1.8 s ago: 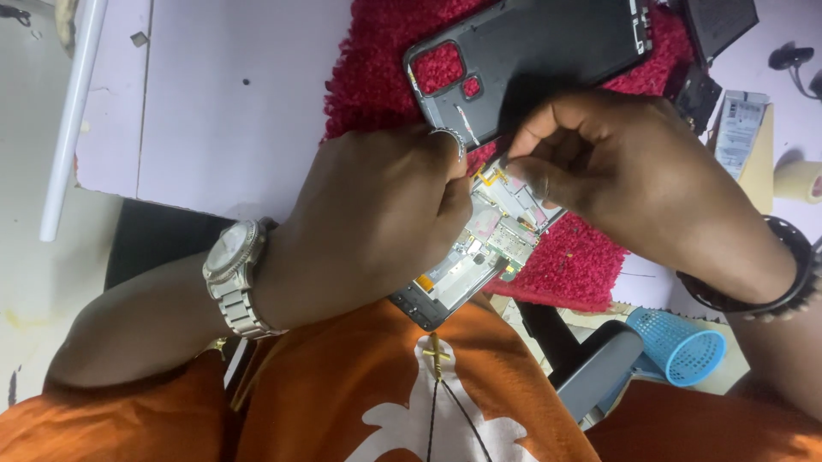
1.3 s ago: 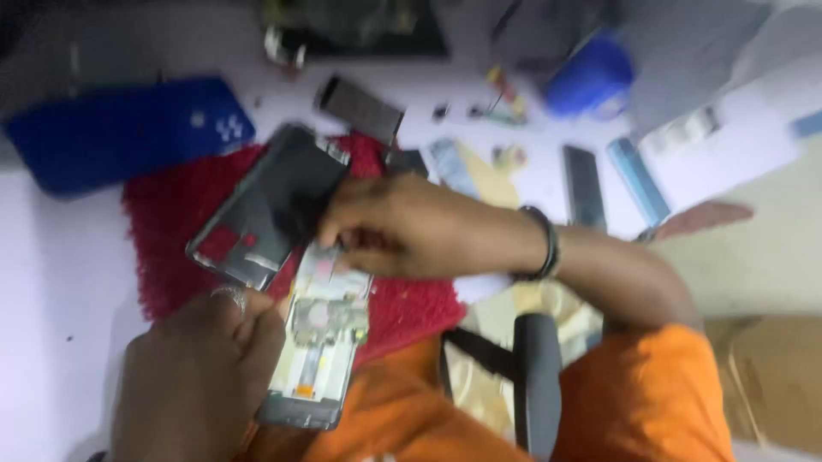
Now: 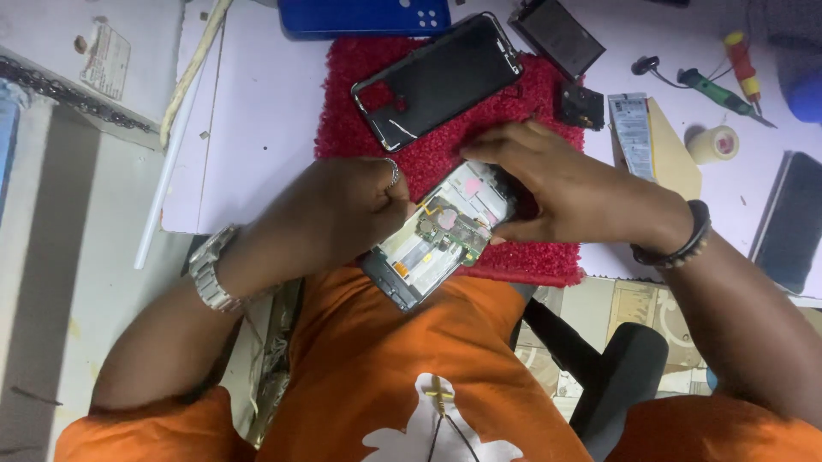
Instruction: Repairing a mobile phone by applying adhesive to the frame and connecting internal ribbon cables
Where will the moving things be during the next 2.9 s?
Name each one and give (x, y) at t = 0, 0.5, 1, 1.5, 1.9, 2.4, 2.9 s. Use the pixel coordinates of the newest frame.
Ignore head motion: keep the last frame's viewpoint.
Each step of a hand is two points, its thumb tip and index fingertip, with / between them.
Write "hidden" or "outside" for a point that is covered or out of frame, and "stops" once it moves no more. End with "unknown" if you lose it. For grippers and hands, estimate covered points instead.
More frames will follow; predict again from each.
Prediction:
opened smartphone chassis: (441, 235) (429, 235) (415, 223) (411, 217) stops
small orange ribbon cable: (423, 208) (447, 205) (461, 209) (459, 191) (457, 192) (467, 206) (473, 215)
left hand: (409, 205)/(387, 229) (428, 180)/(408, 206) (427, 164)/(409, 171) (441, 164)/(409, 156) (439, 163)/(413, 151) unknown
right hand: (495, 242)/(461, 157) (457, 282)/(480, 191) (480, 262)/(490, 196) (503, 221)/(490, 199) (497, 223)/(477, 207) (492, 223)/(473, 209) (494, 226)/(472, 211)

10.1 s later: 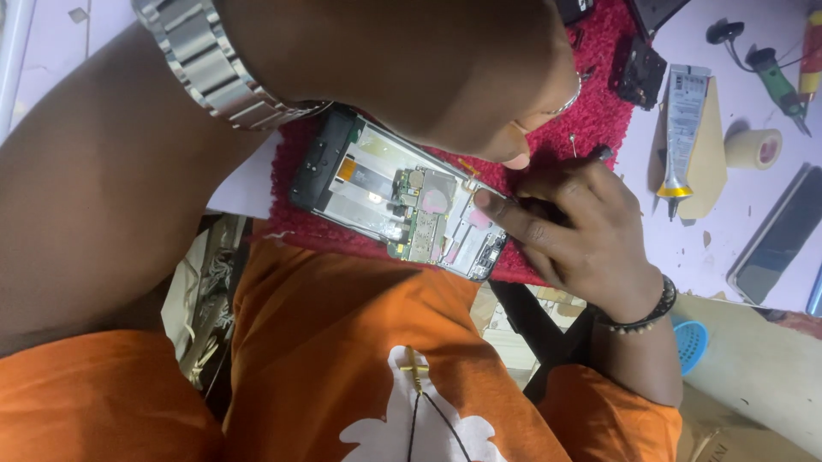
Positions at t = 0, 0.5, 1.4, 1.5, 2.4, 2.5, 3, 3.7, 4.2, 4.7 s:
opened smartphone chassis: (399, 195) (405, 212) (403, 204) (406, 204) (409, 205) (410, 206) (417, 215) stops
small orange ribbon cable: (469, 172) (479, 182) (483, 189) (485, 190) (467, 180) (465, 180) (465, 176) (473, 180) (461, 176) (466, 180)
right hand: (514, 224)/(484, 200) (565, 216)/(524, 191) (510, 232)/(481, 204) (530, 235)/(494, 207) (487, 222)/(480, 204) (481, 222)/(493, 216) (487, 215)/(469, 196) (527, 223)/(493, 208) (497, 209)/(476, 207) (521, 193)/(461, 197)

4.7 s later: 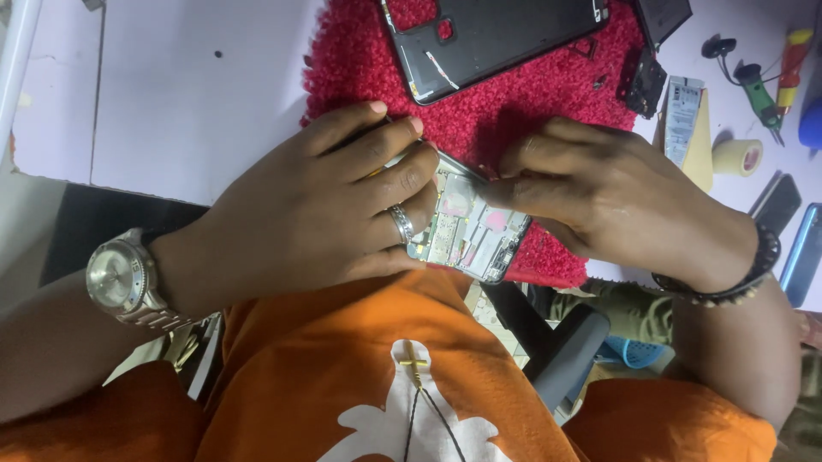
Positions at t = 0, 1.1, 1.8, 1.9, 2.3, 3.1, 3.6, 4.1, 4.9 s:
opened smartphone chassis: (441, 213) (444, 215) (459, 222) (459, 222) (433, 198) (432, 199) (431, 202) (425, 195) (439, 211)
small orange ribbon cable: (487, 175) (490, 166) (481, 176) (480, 176) (489, 176) (481, 178) (476, 177) (484, 196) (484, 196)
left hand: (428, 261)/(429, 174) (430, 266)/(425, 186) (441, 317)/(443, 195) (467, 332)/(468, 206) (485, 312)/(493, 192) (480, 302)/(467, 217) (479, 306)/(475, 202) (482, 304)/(444, 228) (439, 280)/(445, 160)
right hand: (539, 188)/(482, 191) (499, 188)/(496, 188) (490, 190)/(496, 195) (492, 192)/(498, 196) (504, 190)/(504, 199) (503, 184)/(502, 195) (501, 180)/(493, 188) (543, 243)/(520, 218) (519, 247)/(502, 216)

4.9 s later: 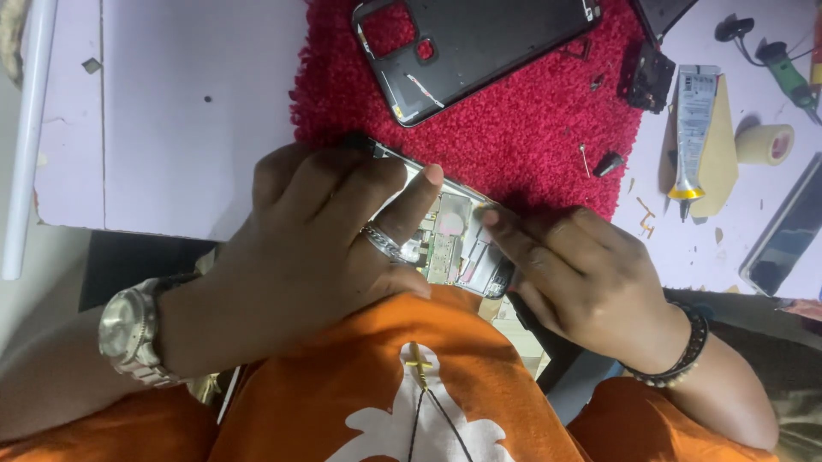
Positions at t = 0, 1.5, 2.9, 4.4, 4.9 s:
opened smartphone chassis: (432, 226) (441, 222) (431, 209) (437, 199) (449, 217)
green phone motherboard: (444, 239) (444, 239) (459, 213) (497, 141) (508, 162)
left hand: (437, 294)/(431, 176) (388, 219)/(359, 110) (381, 271)/(337, 249) (423, 236)/(373, 188) (417, 270)/(427, 171)
right hand: (518, 257)/(498, 226) (493, 286)/(564, 193) (470, 234)/(489, 210) (498, 205)/(530, 88) (486, 240)/(535, 117)

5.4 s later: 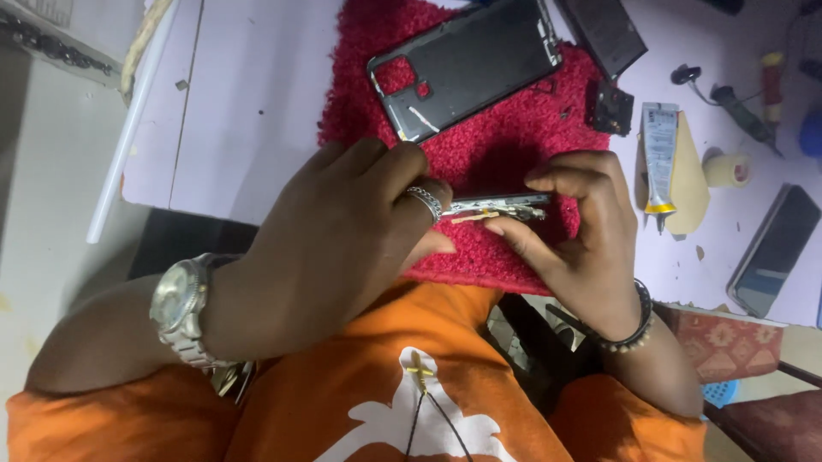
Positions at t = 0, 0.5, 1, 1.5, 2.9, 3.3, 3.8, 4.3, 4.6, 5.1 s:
opened smartphone chassis: (460, 208) (457, 229) (471, 227) (469, 226) (470, 223) (466, 226) (464, 230) (459, 225) stops
small orange ribbon cable: (475, 216) (477, 238) (481, 233) (482, 228) (492, 225) (486, 228) (483, 230) (477, 228) stops
green phone motherboard: (516, 213) (518, 238) hidden hidden hidden hidden hidden hidden hidden hidden
left hand: (446, 241)/(433, 195) (463, 250)/(432, 216) (467, 243)/(497, 234) (447, 239)/(463, 240) (451, 255)/(461, 234) (439, 266)/(451, 237) (443, 274)/(457, 246) (458, 255)/(451, 245) (437, 244)/(452, 238) (449, 253)/(458, 234)
right hand: (489, 227)/(539, 180) (488, 239)/(518, 223) (500, 231)/(511, 220) (495, 224)/(505, 213) (514, 243)/(529, 234) (511, 253)/(511, 230) (499, 258)/(506, 235) (507, 256)/(506, 232) (488, 265)/(490, 240) (472, 242)/(473, 245)

